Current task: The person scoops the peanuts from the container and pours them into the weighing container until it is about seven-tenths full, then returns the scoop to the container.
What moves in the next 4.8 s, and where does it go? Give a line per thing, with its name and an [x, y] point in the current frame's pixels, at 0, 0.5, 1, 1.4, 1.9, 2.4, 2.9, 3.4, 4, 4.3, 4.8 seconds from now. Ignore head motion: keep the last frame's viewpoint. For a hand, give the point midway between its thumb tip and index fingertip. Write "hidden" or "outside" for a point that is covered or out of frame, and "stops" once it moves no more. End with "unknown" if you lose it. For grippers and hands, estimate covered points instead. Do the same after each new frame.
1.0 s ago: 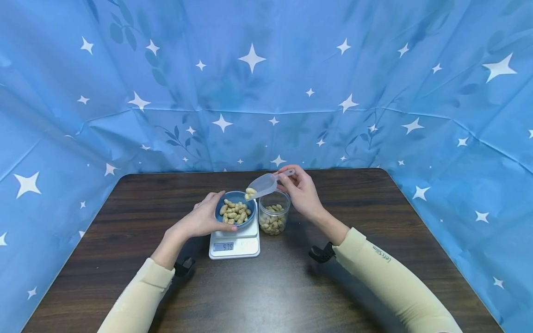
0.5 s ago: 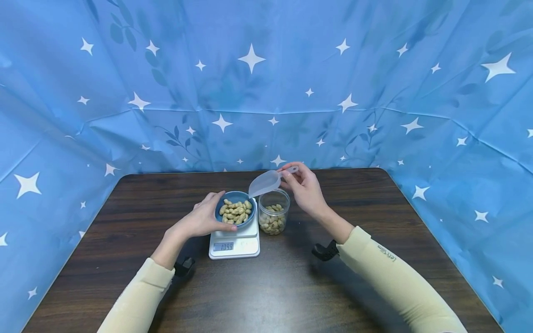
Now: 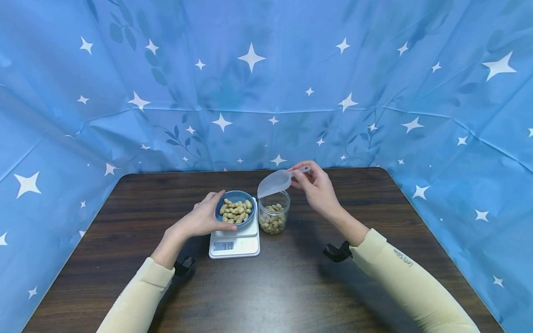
translucent plastic scoop: [279, 180] [286, 181] [284, 188] [282, 193] [280, 197] [278, 201] [278, 201] [271, 202] [272, 195] [269, 202] [274, 194]
right hand: [297, 171] [302, 170] [292, 177] [284, 183] [279, 189] [275, 194] [276, 193] [271, 195] [276, 186] [269, 195] [280, 184]

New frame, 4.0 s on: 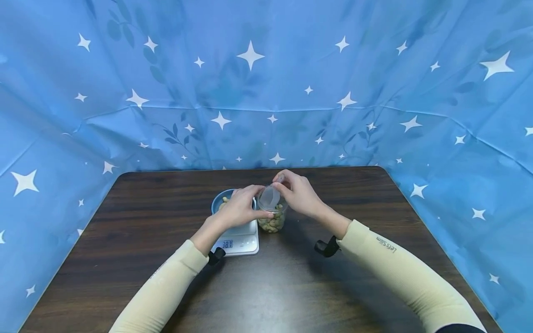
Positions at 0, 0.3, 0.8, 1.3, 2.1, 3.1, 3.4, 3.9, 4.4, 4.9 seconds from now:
translucent plastic scoop: [272, 193] [269, 200] [273, 192] [278, 190] [283, 189] [288, 186] [289, 182] [278, 179] [269, 181] [263, 182]
small scoopful of peanuts: hidden hidden [264, 204] [264, 200] [266, 198] [269, 193] [269, 187] [259, 186] [251, 189] hidden
left hand: [273, 202] [274, 201] [274, 202] [273, 202] [273, 202] [273, 202] [271, 200] [257, 195] [236, 203] [231, 207]
right hand: [275, 185] [269, 193] [279, 183] [291, 179] [300, 180] [309, 180] [310, 175] [299, 171] [286, 172] [278, 172]

